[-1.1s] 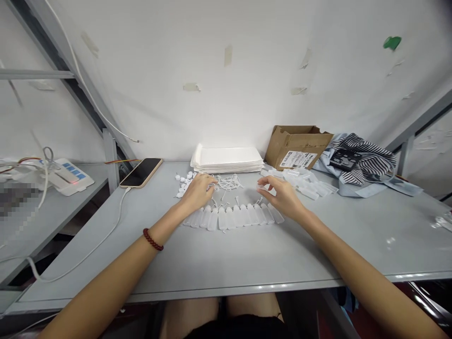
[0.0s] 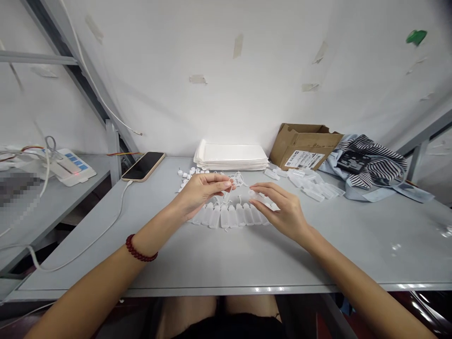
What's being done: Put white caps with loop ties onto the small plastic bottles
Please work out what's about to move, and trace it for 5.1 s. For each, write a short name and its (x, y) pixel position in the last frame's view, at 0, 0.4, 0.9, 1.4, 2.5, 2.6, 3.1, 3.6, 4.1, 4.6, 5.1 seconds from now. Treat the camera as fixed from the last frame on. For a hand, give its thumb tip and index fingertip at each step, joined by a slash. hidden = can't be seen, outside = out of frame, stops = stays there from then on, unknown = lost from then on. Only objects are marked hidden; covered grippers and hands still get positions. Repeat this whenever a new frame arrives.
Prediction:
small translucent plastic bottle: (263, 200) (258, 198) (258, 201) (253, 202) (252, 206) (254, 206) (286, 199) (291, 213) (289, 215) stops
white loop tie: (232, 184) (239, 195) (242, 200) (239, 205) (267, 192) (269, 189) (297, 187) (293, 199) (289, 201) (285, 200) (285, 200)
left hand: (233, 183)/(234, 185) (241, 194)/(241, 194) (245, 199)/(246, 199) (246, 198)/(246, 198) (256, 219)/(262, 191) (255, 215)/(264, 191) (291, 212)/(294, 193) (297, 222)/(289, 209) (294, 222)/(285, 210) (291, 220)/(284, 217) (222, 184)/(226, 185)
right hand: (254, 200)/(250, 193) (254, 202)/(251, 194) (251, 205)/(249, 197) (251, 206)/(243, 195) (257, 199)/(247, 194) (259, 201)/(248, 192) (292, 193)/(288, 188) (300, 205)/(294, 208) (293, 205)/(286, 207) (289, 179)/(281, 178) (269, 179)/(265, 179)

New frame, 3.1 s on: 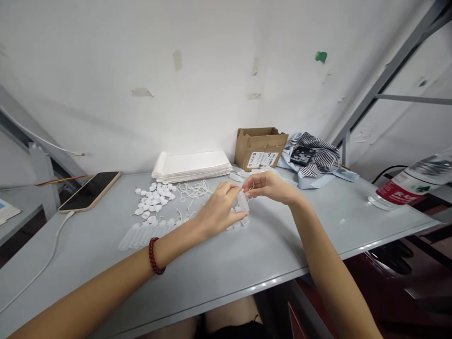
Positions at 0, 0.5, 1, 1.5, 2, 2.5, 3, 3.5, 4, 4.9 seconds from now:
small translucent plastic bottle: (242, 202) (252, 212) (251, 214) (250, 216) (249, 215) (249, 215) (249, 215) (249, 215) hidden hidden
small translucent plastic bottle: hidden hidden hidden hidden hidden (243, 180) (243, 176) (238, 181) (221, 196) (209, 205)
white loop tie: (249, 188) (251, 199) (250, 201) (245, 201) (245, 201) (245, 201) (245, 201) (245, 201) hidden hidden
white loop tie: hidden hidden hidden hidden hidden hidden hidden (171, 187) (173, 188) (196, 203)
left hand: (247, 213)/(248, 194) (257, 220)/(251, 209) (254, 221)/(247, 210) (252, 220)/(246, 218) (181, 197)/(188, 197) (172, 206)/(184, 208) (176, 200)/(183, 203) (170, 185)/(174, 189) (170, 180)/(173, 187) (203, 202)/(202, 201)
right hand: (245, 195)/(243, 191) (259, 203)/(254, 207) (254, 204)/(248, 207) (248, 180)/(242, 180) (232, 182)/(230, 183) (238, 180)/(234, 181) (237, 180)/(235, 170) (231, 180)/(231, 177) (215, 199)/(212, 192) (209, 209)/(204, 200)

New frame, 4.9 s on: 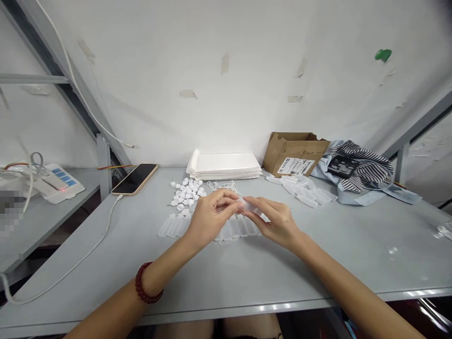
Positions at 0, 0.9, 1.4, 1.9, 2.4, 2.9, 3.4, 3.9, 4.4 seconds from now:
small translucent plastic bottle: (247, 206) (243, 207) (242, 209) (254, 204) (248, 210) (268, 200) (284, 207) (285, 209) (287, 213)
white loop tie: (235, 202) hidden hidden hidden (255, 197) (276, 192) (291, 197) (290, 197) hidden
left hand: (244, 203)/(240, 201) (244, 209)/(244, 207) (247, 214)/(241, 221) (254, 219)/(244, 188) (250, 219)/(250, 197) (275, 212)/(272, 194) (293, 217)/(283, 204) (296, 219)/(284, 202) (297, 222)/(285, 209)
right hand: (246, 211)/(243, 201) (246, 211)/(238, 202) (249, 214)/(235, 204) (255, 195)/(248, 198) (249, 202)/(242, 203) (276, 195)/(271, 194) (293, 199)/(285, 203) (295, 199)/(284, 201) (297, 202)/(287, 206)

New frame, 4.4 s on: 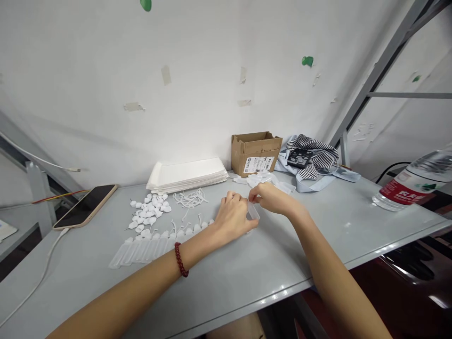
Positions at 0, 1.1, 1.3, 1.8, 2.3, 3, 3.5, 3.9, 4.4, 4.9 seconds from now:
small translucent plastic bottle: hidden hidden hidden hidden hidden hidden (266, 189) (266, 192) (251, 184) (189, 214)
left hand: (258, 220)/(249, 208) (259, 222)/(251, 214) (260, 225)/(250, 218) (258, 227)/(247, 218) (258, 227)/(247, 214) (189, 201)/(187, 203) (180, 207)/(186, 209) (191, 212)/(196, 215) (157, 190)/(159, 188) (160, 196)/(166, 195)
right hand: (258, 200)/(251, 205) (262, 207)/(254, 212) (262, 210)/(254, 215) (259, 212)/(252, 217) (259, 210)/(249, 214) (260, 188)/(256, 190) (268, 194)/(262, 189) (272, 199)/(267, 196) (246, 185)/(245, 182) (185, 213)/(175, 207)

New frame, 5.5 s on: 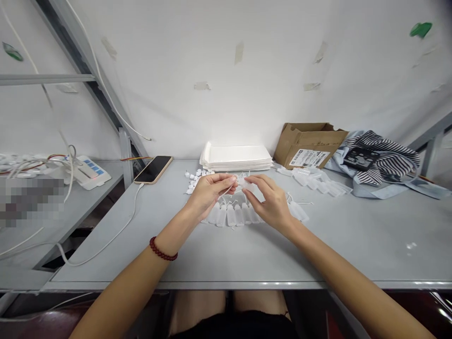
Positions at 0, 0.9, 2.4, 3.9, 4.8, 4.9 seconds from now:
small translucent plastic bottle: (251, 188) (247, 182) (302, 202) (308, 213) stops
small translucent plastic bottle: hidden hidden hidden (303, 175) (296, 175) (289, 171)
white loop tie: (230, 188) (249, 176) (307, 202) (307, 200) (307, 200) hidden
left hand: (236, 179)/(237, 179) (241, 180)/(243, 182) (308, 214)/(302, 198) (230, 176)/(228, 179) (225, 186)/(236, 187) (228, 183)/(235, 183)
right hand: (247, 189)/(242, 182) (246, 187)/(244, 181) (306, 184)/(303, 181) (304, 183)/(299, 179) (296, 175)/(293, 174) (287, 174)/(288, 171)

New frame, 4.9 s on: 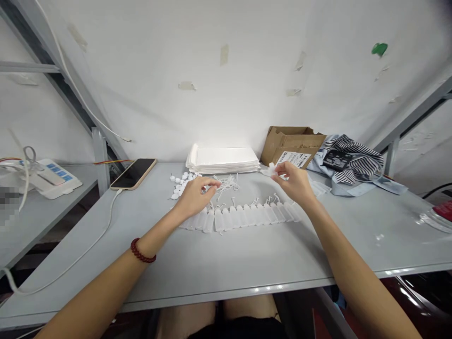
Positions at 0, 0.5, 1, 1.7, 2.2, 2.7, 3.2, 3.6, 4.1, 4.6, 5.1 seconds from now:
small translucent plastic bottle: (275, 172) (255, 187) (250, 187) (247, 186) (253, 190) (284, 190) (303, 208) stops
white loop tie: (218, 187) (226, 184) (231, 187) (238, 185) (261, 179) (296, 172) (310, 197) (303, 198) hidden hidden hidden
white loop tie: hidden hidden hidden hidden hidden hidden hidden hidden hidden (224, 186) (220, 172)
left hand: (215, 186)/(223, 186) (222, 185)/(227, 186) (224, 189)/(231, 189) (236, 201)/(240, 183) (253, 205)/(254, 176) (289, 200)/(292, 177) (308, 221)/(302, 205) (306, 219)/(295, 211) (247, 185)/(239, 182) (217, 192)/(224, 195) (214, 178)/(214, 179)
right hand: (273, 176)/(274, 173) (251, 192)/(248, 177) (251, 190)/(243, 173) (250, 189)/(244, 178) (261, 194)/(250, 182) (295, 174)/(287, 168) (358, 158)/(352, 158) (336, 163)/(327, 162) (282, 176)/(273, 172) (274, 174)/(267, 174) (274, 172)/(269, 174)

